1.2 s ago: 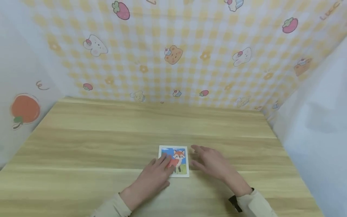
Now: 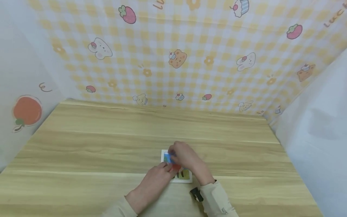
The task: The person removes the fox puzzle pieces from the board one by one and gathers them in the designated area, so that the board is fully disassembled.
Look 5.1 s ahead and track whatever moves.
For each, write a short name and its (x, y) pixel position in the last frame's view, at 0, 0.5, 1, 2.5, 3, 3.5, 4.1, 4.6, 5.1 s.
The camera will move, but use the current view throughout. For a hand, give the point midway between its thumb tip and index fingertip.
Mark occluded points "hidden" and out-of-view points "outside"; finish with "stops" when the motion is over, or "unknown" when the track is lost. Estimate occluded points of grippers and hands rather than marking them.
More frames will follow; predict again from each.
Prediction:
sky and treetop corner puzzle piece: (168, 156) (167, 156) (168, 156) (196, 149) stops
right hand: (167, 157) (167, 157) (168, 157) (196, 152) (195, 152) (194, 151) (192, 149) (171, 159) (172, 159)

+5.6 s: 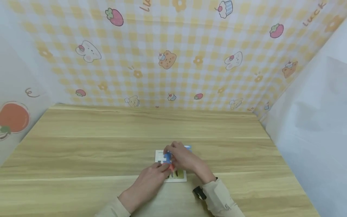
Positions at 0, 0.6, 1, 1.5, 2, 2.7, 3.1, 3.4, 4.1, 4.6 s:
sky and fox ear puzzle piece: (169, 156) (169, 155) (169, 155) (170, 154) (183, 145) (199, 142) (200, 144) (200, 145) stops
right hand: (166, 160) (168, 158) (170, 156) (171, 156) (183, 146) (200, 143) (202, 145) (202, 146) stops

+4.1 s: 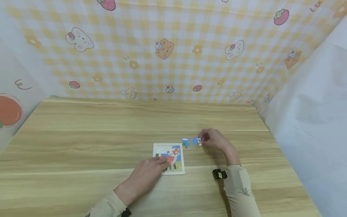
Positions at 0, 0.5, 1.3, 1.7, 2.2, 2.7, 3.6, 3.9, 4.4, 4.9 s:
right hand: (200, 143) (200, 142) (199, 141) (199, 142) (205, 136) (197, 140) (173, 153) (173, 152) (176, 149) (176, 151)

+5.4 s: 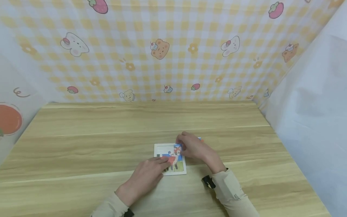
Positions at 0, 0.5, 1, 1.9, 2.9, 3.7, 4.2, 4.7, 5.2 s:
fox face corner puzzle piece: (177, 149) (189, 138) (205, 135) (206, 140) stops
left hand: (164, 170) (164, 169) (163, 169) (163, 172) (159, 173) (161, 179) stops
right hand: (177, 150) (189, 140) (206, 136) (208, 141) (206, 135) (169, 154) (163, 158) stops

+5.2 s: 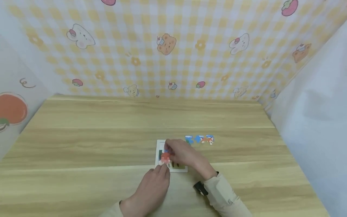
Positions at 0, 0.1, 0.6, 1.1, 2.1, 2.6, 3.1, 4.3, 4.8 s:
tree and fox back puzzle piece: (164, 156) (164, 156) (163, 156) (163, 156) (164, 155) (175, 151) (184, 152) (192, 152) (192, 149)
right hand: (165, 156) (165, 155) (165, 155) (165, 156) (167, 154) (178, 151) (186, 152) (194, 152) (193, 149)

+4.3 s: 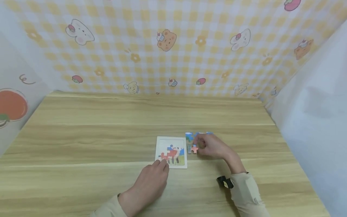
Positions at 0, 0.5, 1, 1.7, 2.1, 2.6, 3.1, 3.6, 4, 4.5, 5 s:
right hand: (194, 149) (193, 147) (194, 146) (193, 146) (193, 147) (190, 146) (173, 153) stops

